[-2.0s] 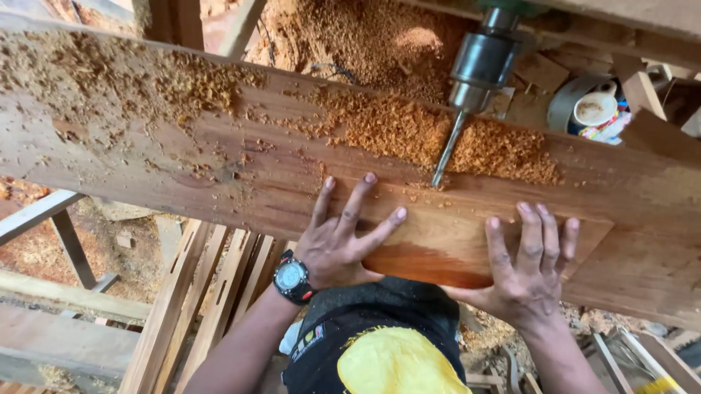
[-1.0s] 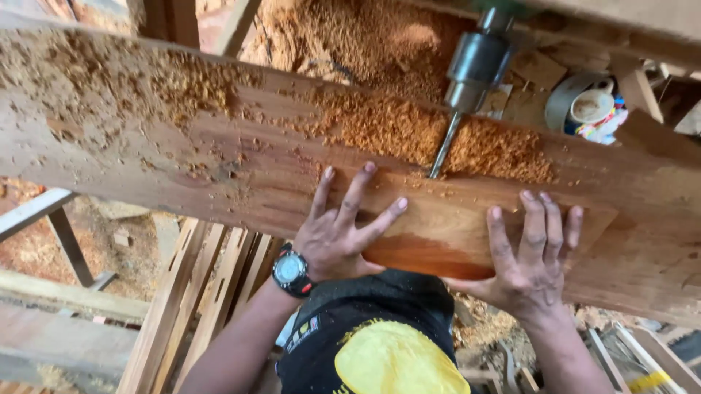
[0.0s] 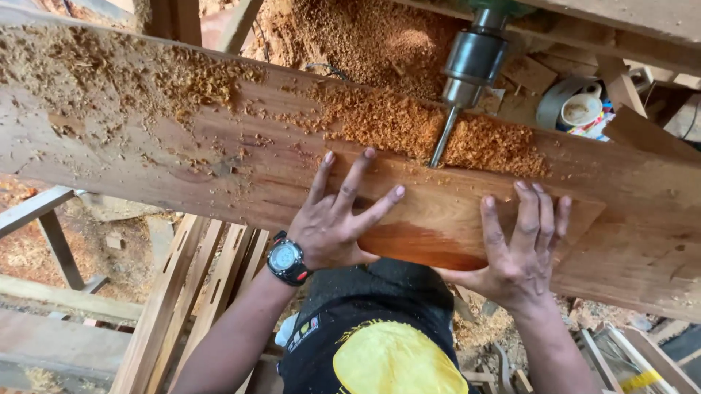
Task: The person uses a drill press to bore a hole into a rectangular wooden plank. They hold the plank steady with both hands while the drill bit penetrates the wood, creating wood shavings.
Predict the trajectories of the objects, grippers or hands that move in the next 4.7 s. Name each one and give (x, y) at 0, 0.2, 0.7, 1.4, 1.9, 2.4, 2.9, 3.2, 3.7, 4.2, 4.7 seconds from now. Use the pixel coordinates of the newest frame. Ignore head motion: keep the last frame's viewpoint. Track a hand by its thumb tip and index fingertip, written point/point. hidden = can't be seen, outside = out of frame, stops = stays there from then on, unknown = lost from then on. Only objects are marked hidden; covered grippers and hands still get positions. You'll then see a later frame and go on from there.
short wooden plank with angled end: (450, 216) (448, 216) (438, 237) (433, 234) (437, 227) (437, 226) (439, 222) (441, 220) (443, 215) (438, 223) (430, 231)
left hand: (388, 266)/(403, 191) (393, 268)/(403, 191) (377, 276)/(394, 213) (375, 278)/(388, 211) (373, 269)/(389, 203) (384, 271)/(389, 201) (384, 266)/(390, 199) (384, 266)/(391, 194) (387, 261)/(392, 189) (368, 271)/(391, 194) (360, 274)/(384, 205)
right hand: (421, 268)/(488, 198) (422, 275)/(486, 197) (429, 289)/(487, 230) (430, 283)/(491, 237) (434, 278)/(494, 230) (436, 278)/(494, 229) (435, 276)/(495, 227) (435, 274)/(496, 223) (436, 271)/(498, 219) (429, 277)/(495, 225) (422, 280)/(484, 235)

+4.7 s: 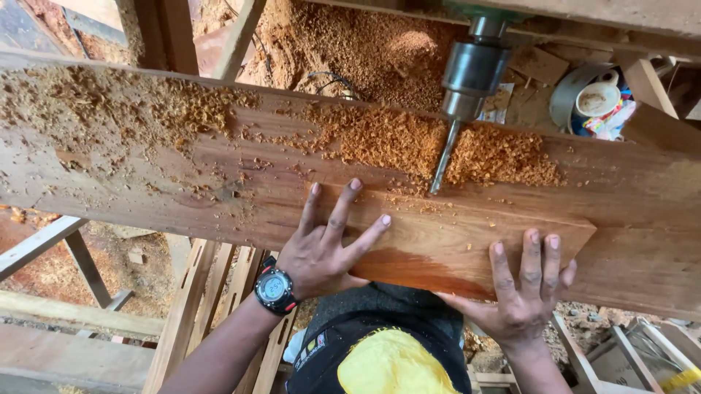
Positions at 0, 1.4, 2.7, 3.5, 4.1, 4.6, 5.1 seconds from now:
short wooden plank with angled end: (439, 243) (439, 237) (441, 228) (431, 244) (431, 237) (430, 236) (432, 232)
left hand: (370, 289)/(390, 220) (382, 284)/(387, 215) (390, 284)/(391, 203) (370, 293)/(392, 222) (373, 284)/(393, 216) stops
right hand: (434, 294)/(497, 246) (436, 289)/(497, 239) (440, 287)/(502, 229) (426, 298)/(487, 251) (426, 290)/(489, 245) (427, 291)/(489, 241) (428, 288)/(490, 238)

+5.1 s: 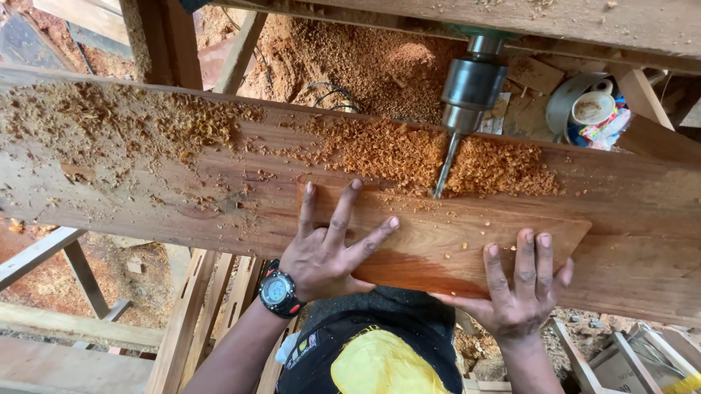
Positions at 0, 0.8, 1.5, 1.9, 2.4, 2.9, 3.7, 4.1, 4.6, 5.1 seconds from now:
short wooden plank with angled end: (434, 242) (436, 236) (427, 251) (426, 246) (426, 245) (426, 241) (431, 236) (432, 235) (421, 249) (419, 244)
left hand: (375, 290)/(396, 223) (378, 290)/(397, 215) (376, 300)/(392, 230) (380, 296)/(389, 227) (375, 295)/(388, 226) (371, 291)/(387, 224) (376, 289)/(390, 215) (385, 289)/(389, 212) (369, 300)/(381, 230) (375, 296)/(379, 223)
right hand: (431, 298)/(491, 247) (433, 294)/(494, 242) (423, 301)/(485, 258) (424, 297)/(483, 255) (423, 297)/(483, 253) (423, 298)/(481, 251) (425, 293)/(486, 243) (425, 288)/(487, 241) (417, 300)/(475, 262) (417, 296)/(474, 256)

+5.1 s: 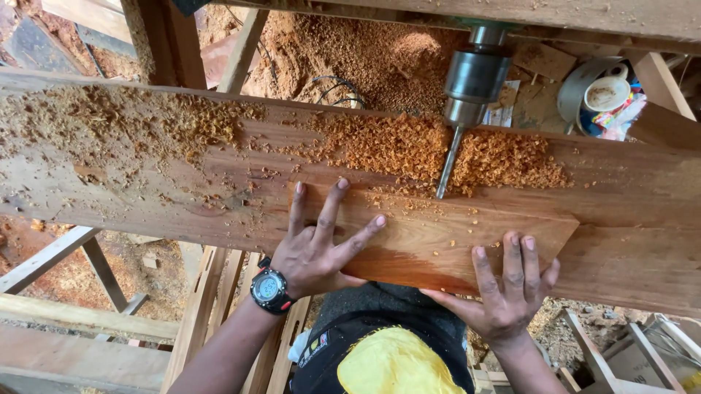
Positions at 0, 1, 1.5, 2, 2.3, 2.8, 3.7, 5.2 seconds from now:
left hand: (380, 292)/(383, 219) (375, 291)/(384, 212) (379, 284)/(384, 209) (391, 288)/(394, 203) (372, 299)/(384, 227) (379, 293)/(383, 218) (381, 294)/(386, 216) (380, 287)/(388, 205)
right hand: (422, 291)/(479, 251) (420, 288)/(480, 244) (423, 284)/(483, 239) (516, 228)/(563, 193) (498, 250)/(539, 225) (505, 235)/(540, 213) (511, 268)/(525, 248) (525, 242)/(574, 226)

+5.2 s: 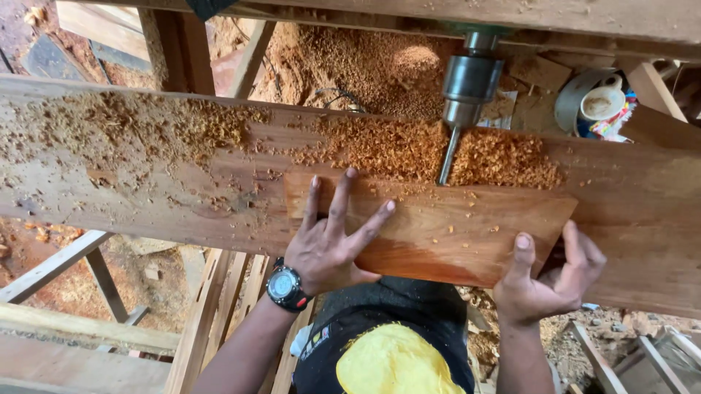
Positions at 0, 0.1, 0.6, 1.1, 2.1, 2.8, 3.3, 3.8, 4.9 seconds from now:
short wooden plank with angled end: (422, 229) (422, 230) (407, 246) (408, 238) (410, 234) (413, 227) (400, 247) (401, 238) (403, 234)
left hand: (383, 288)/(392, 204) (388, 293)/(392, 205) (367, 297)/(381, 222) (373, 295)/(381, 214) (383, 292)/(382, 209) (386, 285)/(384, 202) (367, 298)/(374, 227) (375, 291)/(374, 218) (377, 287)/(375, 212)
right hand: (525, 238)/(572, 224) (526, 246)/(568, 231) (513, 268)/(544, 255) (522, 274)/(545, 249) (530, 248)/(553, 239) (533, 241)/(557, 233) (506, 270)/(528, 263) (509, 257)/(538, 247) (516, 248)/(541, 241)

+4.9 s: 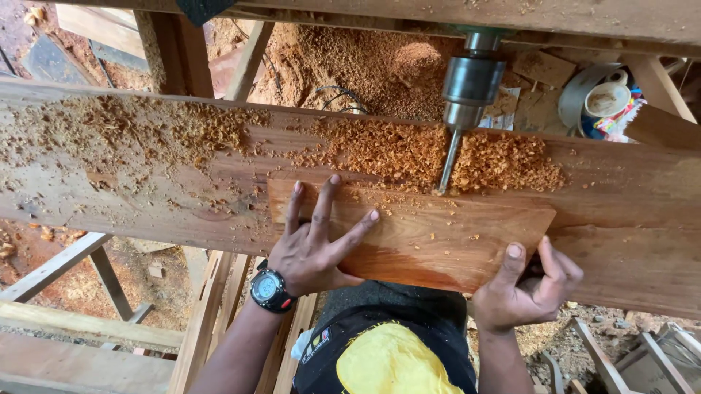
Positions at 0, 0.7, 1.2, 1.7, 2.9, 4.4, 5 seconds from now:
short wooden plank with angled end: (404, 235) (405, 229) (402, 236) (393, 240) (396, 234) (389, 239) (386, 236)
left hand: (378, 288)/(376, 213) (380, 286)/(376, 206) (368, 294)/(375, 216) (366, 291)/(368, 219) (369, 289)/(369, 211) (355, 291)/(364, 220) (357, 286)/(363, 216)
right hand: (519, 249)/(544, 241) (524, 240)/(552, 232) (518, 261)/(532, 254) (508, 260)/(528, 254) (515, 248)/(534, 243) (506, 261)/(522, 256) (508, 254)/(524, 248)

